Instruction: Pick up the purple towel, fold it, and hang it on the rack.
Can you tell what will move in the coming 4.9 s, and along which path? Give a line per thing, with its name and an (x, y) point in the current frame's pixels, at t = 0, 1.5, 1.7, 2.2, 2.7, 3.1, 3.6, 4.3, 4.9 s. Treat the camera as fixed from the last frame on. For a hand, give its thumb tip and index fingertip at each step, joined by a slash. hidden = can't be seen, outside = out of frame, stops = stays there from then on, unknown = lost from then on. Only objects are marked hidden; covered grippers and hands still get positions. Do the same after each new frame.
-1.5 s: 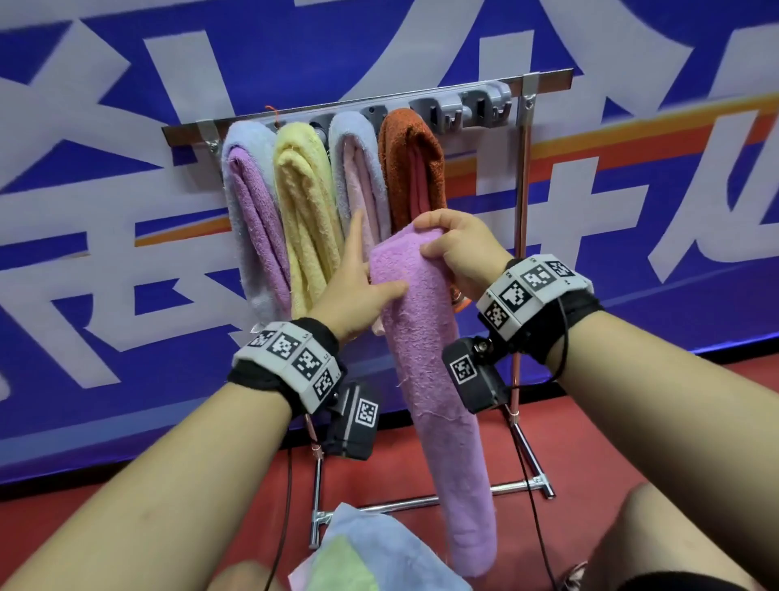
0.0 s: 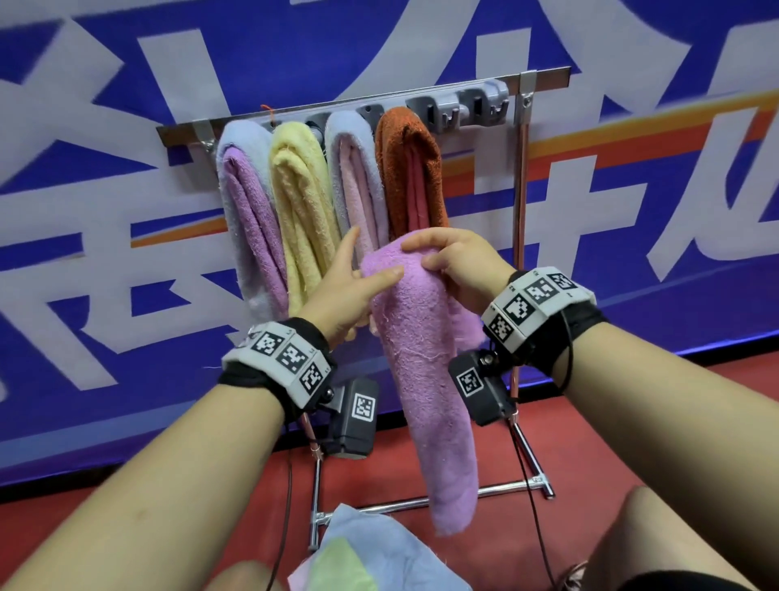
purple towel: (422, 353) (433, 347) (432, 340) (412, 336) (424, 360) (446, 310) (482, 302) (544, 260) (510, 194)
left hand: (400, 274)/(357, 230) (413, 259)/(393, 209) (415, 265)/(409, 212) (409, 251)/(410, 213) (403, 251)/(396, 225) (448, 229)/(441, 245) (458, 187)/(464, 194) (532, 141)/(546, 155) (516, 107)/(502, 107)
right hand: (429, 270)/(403, 253) (437, 253)/(415, 227) (442, 248)/(424, 217) (436, 263)/(416, 237) (437, 252)/(423, 242) (457, 199)/(443, 212) (502, 174)/(470, 193) (561, 135)/(552, 152) (523, 106)/(517, 96)

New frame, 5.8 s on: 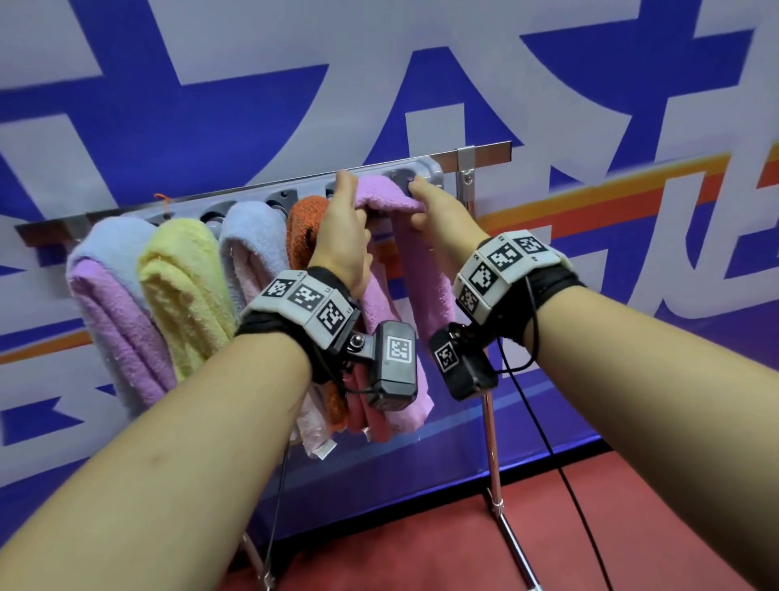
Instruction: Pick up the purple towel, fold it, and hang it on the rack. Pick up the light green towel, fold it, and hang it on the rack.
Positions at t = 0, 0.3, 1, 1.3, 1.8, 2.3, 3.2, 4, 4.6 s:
purple towel: (420, 286) (418, 283) (408, 301) (402, 295) stops
left hand: (348, 173)/(383, 173) (350, 143)/(375, 159) (386, 236)/(383, 254) (395, 246)/(375, 256) (403, 269)/(407, 276) (383, 294)/(396, 304) (344, 454)/(343, 432) outside outside
right hand: (411, 189)/(405, 197) (393, 159)/(394, 165) (410, 218)/(397, 240) (418, 241)/(413, 256) (433, 261)/(423, 285) (422, 296)/(412, 313) (411, 470)/(388, 484) outside outside

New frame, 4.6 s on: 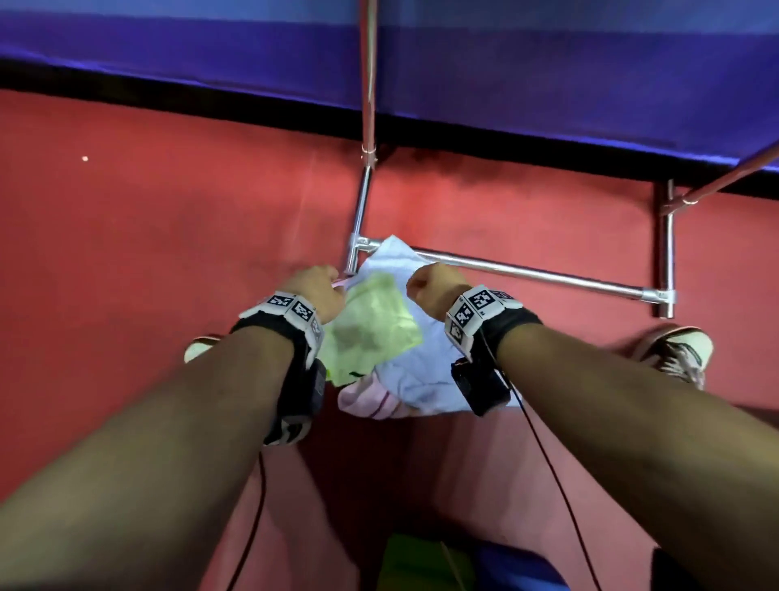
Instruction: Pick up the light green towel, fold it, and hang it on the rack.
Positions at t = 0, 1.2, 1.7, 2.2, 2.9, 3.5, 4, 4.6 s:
light green towel: (369, 327) (366, 331) (495, 328) (733, 391) (635, 298) (591, 274) (607, 272) (609, 306)
left hand: (341, 287)/(336, 279) (366, 310)/(372, 304) (464, 253)/(469, 255) outside (648, 162)/(665, 154) (565, 233)/(595, 190) (584, 163)/(607, 135) (620, 208)/(648, 141)
right hand: (415, 288)/(414, 298) (391, 299)/(378, 290) (642, 191)/(625, 182) outside (674, 176)/(705, 166) (650, 142)/(666, 149) (726, 146)/(727, 145) (658, 203)/(669, 203)

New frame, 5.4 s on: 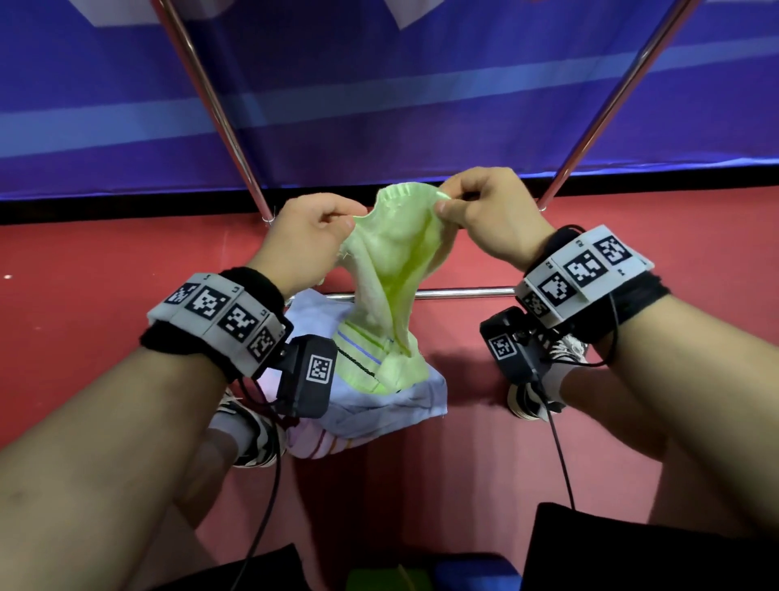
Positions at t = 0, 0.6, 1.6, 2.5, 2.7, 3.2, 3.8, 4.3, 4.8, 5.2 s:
light green towel: (389, 290) (386, 297) (404, 267) (401, 297) (401, 297) (401, 298) (399, 299) (396, 298) (397, 300) (391, 303)
left hand: (349, 217)/(370, 211) (374, 214)/(384, 189) (356, 211)/(376, 199) (385, 225)/(393, 202) (386, 220)/(387, 207) (391, 219)/(394, 206) (391, 216)/(396, 199) (373, 216)/(383, 195) (374, 216)/(399, 207) (368, 220)/(391, 214)
right hand: (435, 203)/(438, 213) (389, 235)/(388, 237) (437, 159)/(439, 169) (409, 218)/(403, 219) (409, 222)/(401, 224) (406, 227)/(407, 222) (406, 228)/(389, 211) (404, 238)/(379, 218) (410, 252)/(395, 178) (397, 259)/(381, 183)

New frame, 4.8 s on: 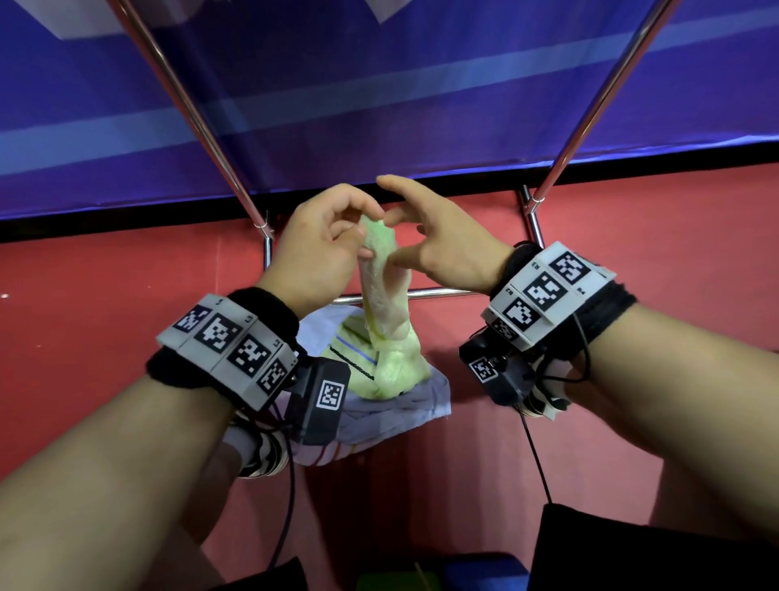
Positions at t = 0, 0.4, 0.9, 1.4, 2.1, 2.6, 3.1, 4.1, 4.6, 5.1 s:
light green towel: (387, 314) (381, 316) (377, 306) (381, 304) (366, 287) (375, 282) (396, 281) hidden hidden (561, 322)
left hand: (359, 227)/(383, 218) (352, 231)/(375, 226) (342, 229)/(353, 206) (337, 217)/(347, 209) (287, 192)/(297, 184) (295, 194)/(307, 187) (323, 201)/(335, 191) unknown
right hand: (400, 261)/(381, 184) (385, 270)/(365, 191) (410, 252)/(382, 215) (408, 255)/(377, 230) (410, 236)/(414, 235) (427, 198)/(441, 198) (470, 180)/(464, 178) unknown

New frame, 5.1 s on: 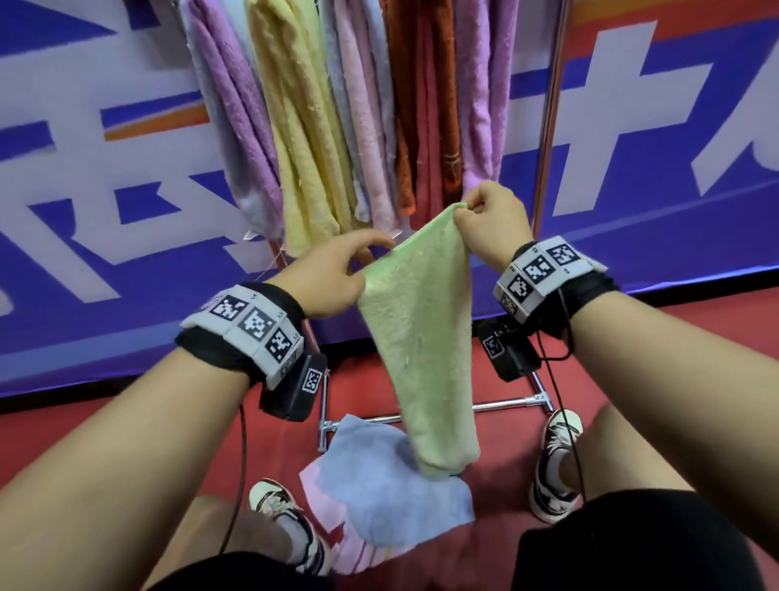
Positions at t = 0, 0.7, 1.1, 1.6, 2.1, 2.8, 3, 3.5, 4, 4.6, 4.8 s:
light green towel: (426, 335) (407, 333) (400, 343) (397, 361) (396, 361) stops
left hand: (366, 274)/(399, 244) (357, 277)/(385, 239) (375, 285)/(381, 250) (391, 310)/(381, 283) (389, 322)/(391, 313) (381, 317)/(384, 312) (381, 318)/(384, 315) (381, 321)/(388, 317) (384, 323)/(390, 316) (387, 333)/(389, 319) (380, 331)/(387, 315)
right hand: (463, 207)/(462, 210) (441, 230)/(444, 232) (406, 276)/(410, 274) (396, 311)/(400, 309) (395, 318)/(397, 316) (388, 323)/(389, 323) (386, 328)/(391, 326) (389, 323)/(391, 326) (393, 324)/(389, 325) (404, 333)/(386, 327) (406, 324)/(397, 318)

